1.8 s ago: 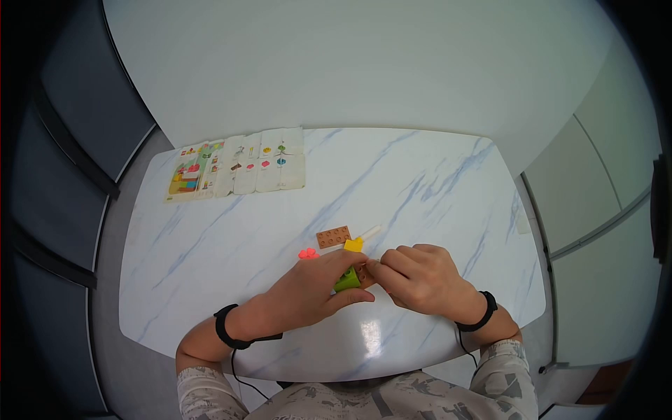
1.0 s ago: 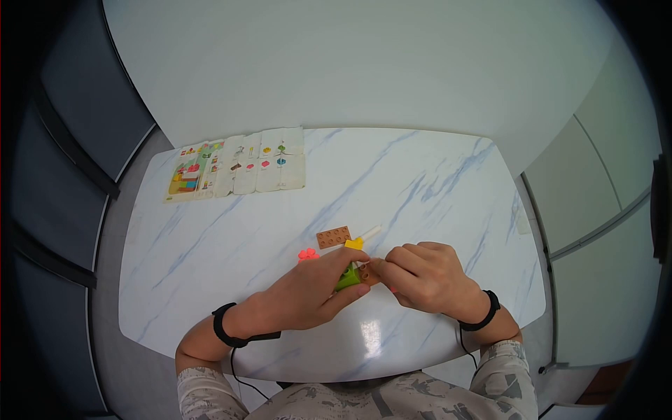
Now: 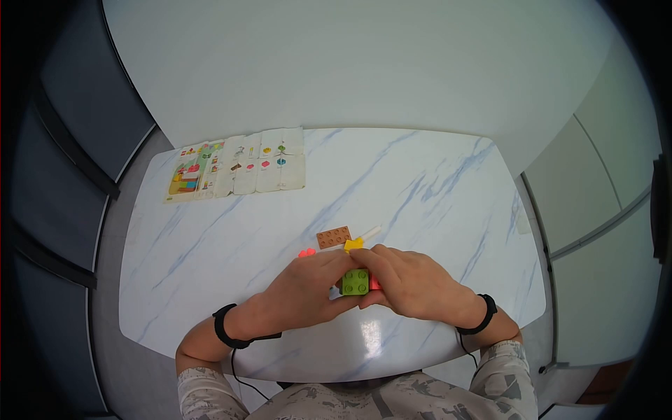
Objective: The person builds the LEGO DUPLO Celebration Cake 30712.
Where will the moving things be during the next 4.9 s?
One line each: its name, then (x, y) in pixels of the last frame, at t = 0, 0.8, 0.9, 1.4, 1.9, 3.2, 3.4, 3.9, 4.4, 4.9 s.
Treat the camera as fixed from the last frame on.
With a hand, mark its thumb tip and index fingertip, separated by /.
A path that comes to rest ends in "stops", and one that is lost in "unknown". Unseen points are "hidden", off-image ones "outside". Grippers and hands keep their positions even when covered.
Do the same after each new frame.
green square brick: (355, 281) (351, 280) (352, 285) (352, 285) (348, 294) (338, 292) (337, 291) (337, 291) (339, 286) (352, 283)
coral pink square brick: (375, 282) (376, 289) (376, 294) (382, 287) (373, 304) (355, 299) (353, 298) (353, 298) (352, 297) (370, 283)
white rounded brick: (376, 264) (376, 264) (376, 264) (376, 264) (376, 264) (372, 273) hidden hidden hidden (381, 283)
blue square brick: hidden (327, 289) hidden hidden hidden hidden hidden hidden (330, 259) (336, 270)
left hand: (361, 300)/(364, 268) (367, 301)/(357, 274) (368, 307)/(356, 283) (373, 308)/(353, 284) (373, 313)/(360, 289) (334, 310)/(340, 291) (326, 296)/(341, 268) (311, 277)/(324, 273) (323, 280)/(336, 263) (332, 276)/(324, 266)
right hand: (359, 305)/(355, 252) (365, 296)/(356, 257) (367, 296)/(360, 263) (365, 295)/(364, 264) (361, 303)/(360, 274) (386, 280)/(380, 266) (392, 274)/(387, 260) (358, 311)/(371, 286) (353, 312)/(365, 290) (371, 294)/(381, 278)

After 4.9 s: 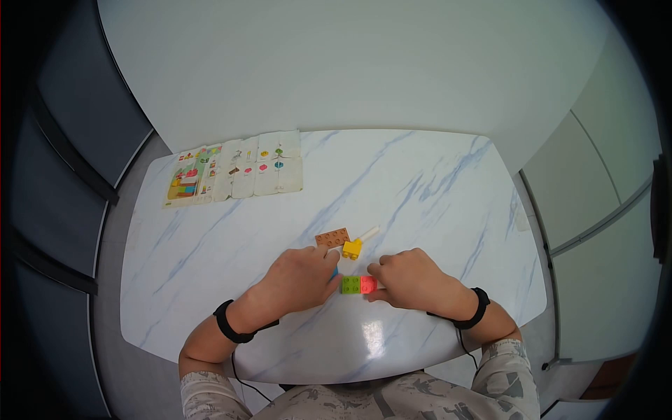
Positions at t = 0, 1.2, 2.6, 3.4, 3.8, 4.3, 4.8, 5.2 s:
brown 2x4 plate: (332, 238) (332, 238) (337, 243) (340, 248) (342, 240) (365, 285) (363, 285) (359, 284)
coral pink flower piece: hidden (322, 265) (327, 254) hidden hidden (310, 248) stops
yellow square brick: (352, 250) (352, 250) (347, 253) (368, 252) (379, 251) stops
left hand: (331, 278)/(323, 268) (322, 277)/(312, 256) (333, 259)/(326, 242) (327, 259)/(321, 247) (326, 256)/(327, 238) (346, 293)/(349, 279) (350, 293)/(346, 281) (346, 296)/(337, 282)
right hand: (371, 295)/(380, 279) (371, 269)/(377, 235) (353, 259)/(351, 242) (380, 254)/(377, 243) (385, 258)/(389, 242) (381, 264)/(388, 246) (368, 298)/(380, 278) (374, 289)/(379, 280)

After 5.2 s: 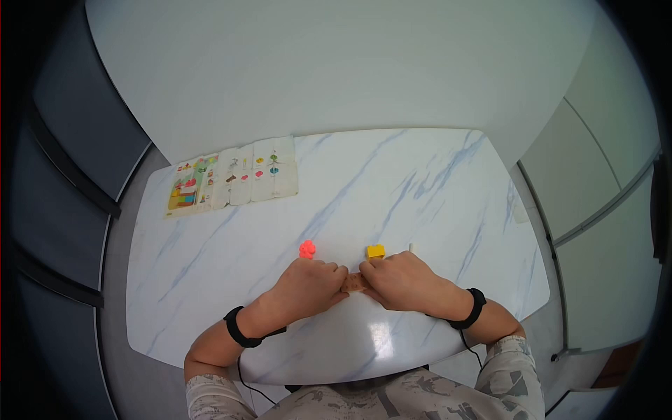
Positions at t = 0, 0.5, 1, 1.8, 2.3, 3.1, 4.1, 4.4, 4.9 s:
coral pink flower piece: (307, 250) (307, 250) (307, 250) (307, 250) (307, 250) (307, 250) (307, 250) (307, 250) (321, 264)
left hand: (344, 295)/(335, 282) (342, 294)/(337, 281) (343, 296)/(337, 282) (352, 296)/(344, 284) (367, 299)/(353, 277) (352, 295)/(341, 277) (346, 299)/(339, 272) (316, 283)/(306, 239) (321, 278)/(311, 260)
right hand: (371, 288)/(376, 278) (370, 290)/(378, 279) (366, 293)/(373, 278) (348, 314)/(332, 247) (345, 326)/(342, 229) (367, 292)/(376, 275) (377, 294)/(371, 260) (397, 259)/(382, 218) (378, 268)/(361, 251)

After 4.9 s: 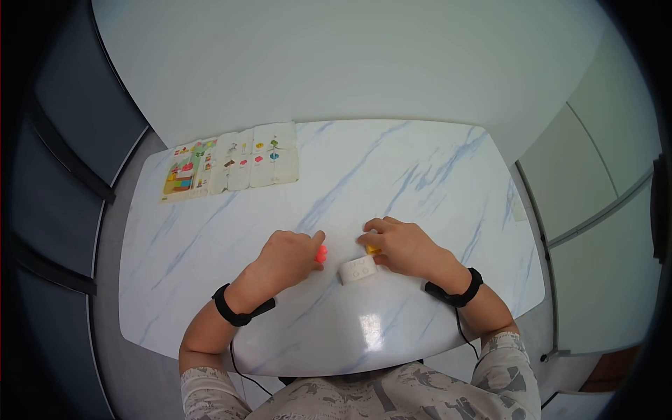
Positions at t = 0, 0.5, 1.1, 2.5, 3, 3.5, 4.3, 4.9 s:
white rounded brick: (357, 270) (357, 270) (357, 270) hidden hidden hidden (353, 272) (354, 256)
coral pink flower piece: (321, 253) (325, 256) (330, 235) (350, 271) (342, 258) (347, 266) (319, 249) (329, 259)
yellow square brick: (373, 249) (377, 242) (385, 230) (369, 271) (359, 264) (364, 272) (326, 245) hidden
blue square brick: hidden hidden (315, 245) (337, 282) (329, 273) (333, 278) hidden hidden
left hand: (320, 268)/(311, 249) (326, 269)/(312, 254) (336, 253)/(329, 235) (362, 292)/(364, 254) (357, 278)/(354, 238) (361, 285)/(359, 252) (314, 254)/(310, 242) (323, 266)/(327, 249)
right hand: (378, 260)/(362, 241) (375, 248)/(374, 242) (385, 238)/(376, 227) (374, 279)/(373, 258) (371, 275)/(359, 249) (374, 265)/(362, 248) (366, 286)/(366, 261) (358, 268)/(362, 248)

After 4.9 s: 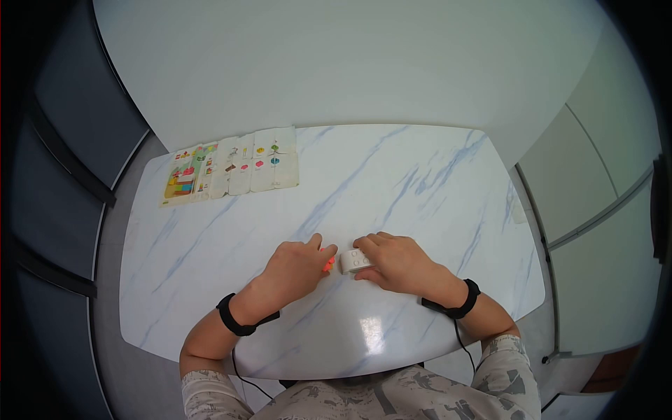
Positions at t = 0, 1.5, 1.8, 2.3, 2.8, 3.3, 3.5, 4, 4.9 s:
left hand: (324, 270)/(328, 253) (340, 280)/(334, 256) (340, 282)/(336, 252) (340, 281)/(340, 255) (338, 278)/(340, 256) (337, 281)/(339, 254) (335, 279)/(332, 255) (337, 276)/(325, 265) (322, 271)/(321, 258)
right hand: (359, 273)/(363, 253) (361, 275)/(360, 236) (376, 240)/(379, 212) (379, 262)/(358, 240) (375, 237)/(366, 195) (343, 232)/(338, 192) (346, 242)/(328, 216) (352, 261)/(339, 230) (353, 281)/(341, 252)

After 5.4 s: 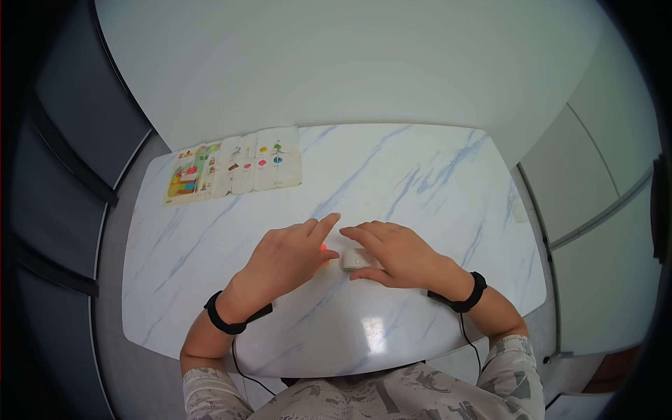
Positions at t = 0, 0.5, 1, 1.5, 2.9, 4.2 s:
blue square brick: hidden (348, 257) (360, 260) (365, 254) stops
left hand: (328, 263)/(334, 220) (362, 280)/(350, 204) (347, 272)/(347, 251) (348, 272)/(349, 250) (344, 282)/(349, 235) (330, 268)/(335, 209)
right hand: (354, 277)/(345, 231) (352, 269)/(350, 242) (360, 274)/(359, 251) (367, 269)/(368, 248) (367, 266)/(370, 249) (362, 262)/(369, 223)

